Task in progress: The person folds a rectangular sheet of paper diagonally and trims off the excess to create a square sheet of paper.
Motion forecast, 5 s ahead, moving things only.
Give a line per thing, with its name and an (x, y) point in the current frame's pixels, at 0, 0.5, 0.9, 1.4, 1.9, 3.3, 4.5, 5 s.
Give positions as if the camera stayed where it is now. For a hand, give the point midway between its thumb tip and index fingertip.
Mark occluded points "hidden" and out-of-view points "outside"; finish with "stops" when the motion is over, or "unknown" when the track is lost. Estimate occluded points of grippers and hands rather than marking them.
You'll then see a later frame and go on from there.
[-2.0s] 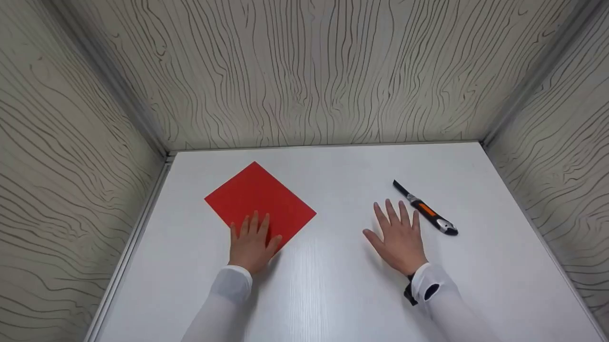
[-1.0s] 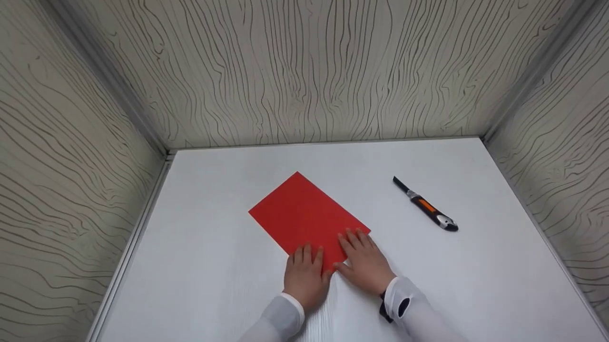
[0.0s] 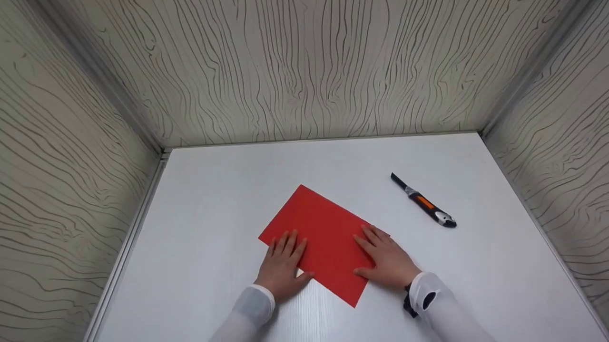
red sheet of paper: (326, 238) (326, 240) (325, 240) (325, 241) (326, 241) (325, 238) (315, 224) (316, 224)
right hand: (362, 260) (369, 262) (372, 268) (370, 268) (365, 268) (363, 264) (371, 250) (382, 244)

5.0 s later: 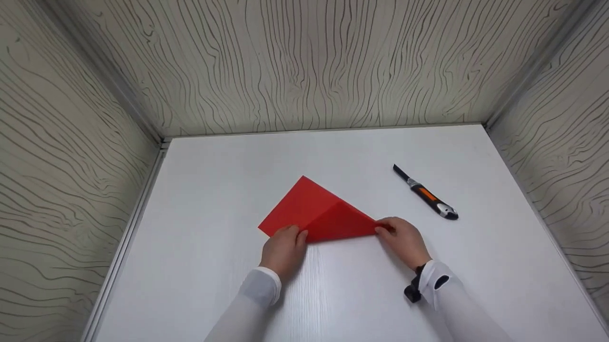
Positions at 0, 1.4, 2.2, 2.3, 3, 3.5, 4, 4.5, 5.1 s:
left hand: (315, 250) (310, 239) stops

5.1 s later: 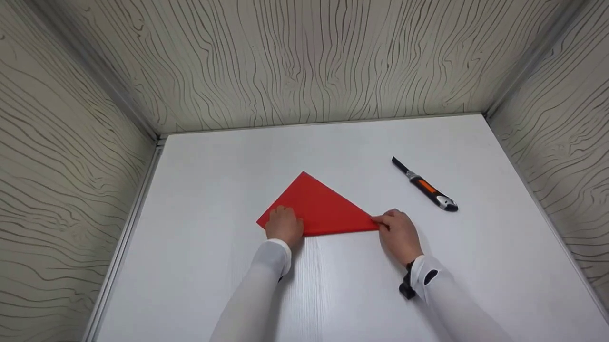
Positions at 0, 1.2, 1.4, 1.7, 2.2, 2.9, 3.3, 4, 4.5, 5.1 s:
right hand: (383, 230) (382, 228) (382, 228) (382, 228) (380, 230) (381, 228) (383, 228) (376, 230) (369, 232) (363, 227)

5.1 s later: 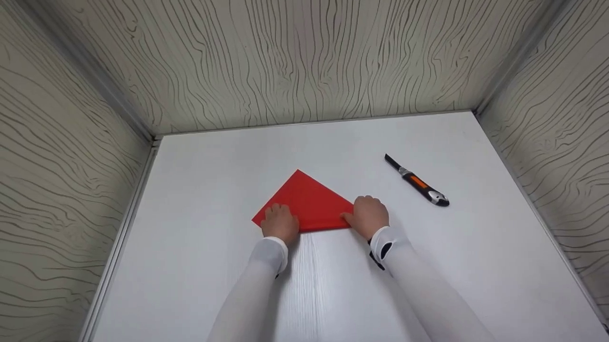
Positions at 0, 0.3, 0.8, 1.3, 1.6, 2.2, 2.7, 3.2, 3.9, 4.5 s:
left hand: (301, 228) (301, 225) (331, 243) (334, 251) (334, 254) (331, 255) stops
right hand: (357, 223) (358, 223) (358, 222) (358, 222) (358, 222) (358, 222) (349, 228) (328, 251) stops

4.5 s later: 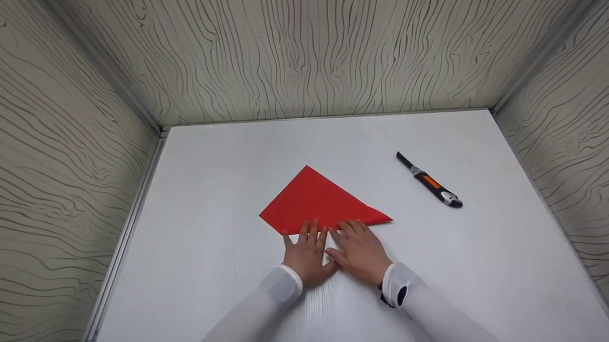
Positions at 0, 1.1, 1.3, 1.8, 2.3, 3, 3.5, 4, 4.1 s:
right hand: (336, 249) (342, 247) (343, 247) (348, 246) (351, 246) (356, 245) stops

